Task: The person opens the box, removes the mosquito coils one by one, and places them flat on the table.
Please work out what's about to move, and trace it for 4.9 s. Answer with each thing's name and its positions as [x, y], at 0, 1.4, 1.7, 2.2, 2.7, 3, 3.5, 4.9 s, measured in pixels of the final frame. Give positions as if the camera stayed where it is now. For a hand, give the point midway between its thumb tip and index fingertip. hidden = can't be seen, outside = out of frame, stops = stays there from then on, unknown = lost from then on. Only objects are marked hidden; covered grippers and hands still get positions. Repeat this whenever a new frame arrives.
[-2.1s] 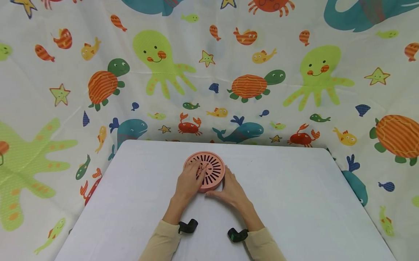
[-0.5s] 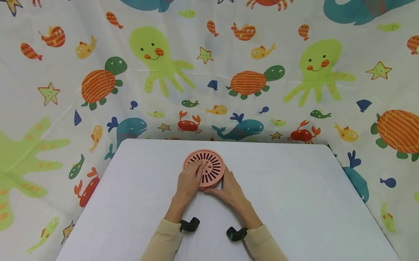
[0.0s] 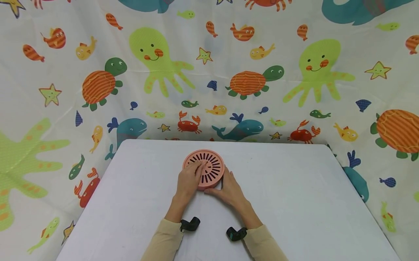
round pink slotted lid: [203, 167] [198, 162] [194, 160] [183, 157] [172, 155] [167, 155] [161, 156] [158, 160]
left hand: [199, 164] [193, 158] [188, 156] [178, 153] [167, 151] [160, 151] [154, 152] [151, 156]

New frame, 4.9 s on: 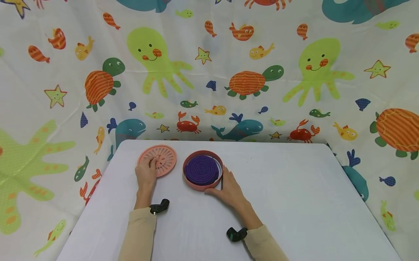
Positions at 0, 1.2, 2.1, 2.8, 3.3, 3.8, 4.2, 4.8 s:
left hand: [150, 158] [151, 157] [153, 153] [160, 156] [168, 162] [177, 170] [181, 173] [184, 175]

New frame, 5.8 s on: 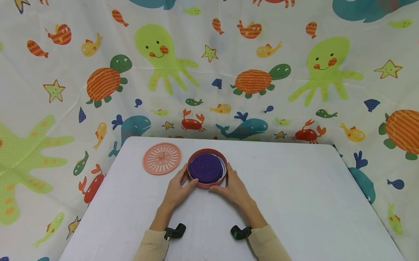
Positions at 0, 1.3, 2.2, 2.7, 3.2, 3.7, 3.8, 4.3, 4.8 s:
right hand: [215, 175] [216, 168] [214, 159] [212, 158] [212, 158] [211, 160] stops

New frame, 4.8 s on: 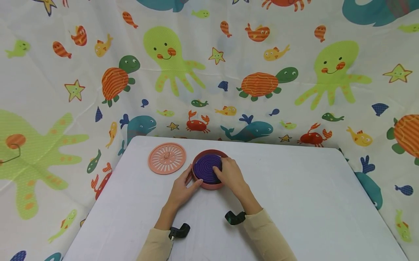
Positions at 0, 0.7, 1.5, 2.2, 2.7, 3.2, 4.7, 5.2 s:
purple mosquito coil: [210, 168] [210, 168] [210, 167] [210, 168] [209, 167] [210, 167] [221, 157] [228, 153]
right hand: [214, 164] [215, 162] [217, 161] [215, 165] [215, 165] [216, 165] [229, 156] [236, 152]

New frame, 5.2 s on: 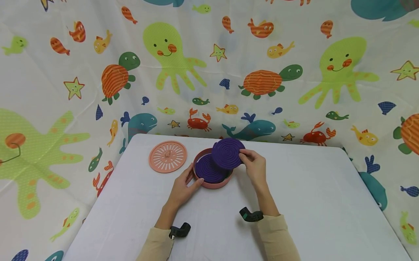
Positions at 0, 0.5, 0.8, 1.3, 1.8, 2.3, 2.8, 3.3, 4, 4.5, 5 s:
purple mosquito coil: [228, 154] [236, 151] [240, 151] [246, 150] [247, 150] [248, 152] stops
right hand: [237, 153] [245, 151] [249, 151] [253, 151] [255, 152] [255, 153] stops

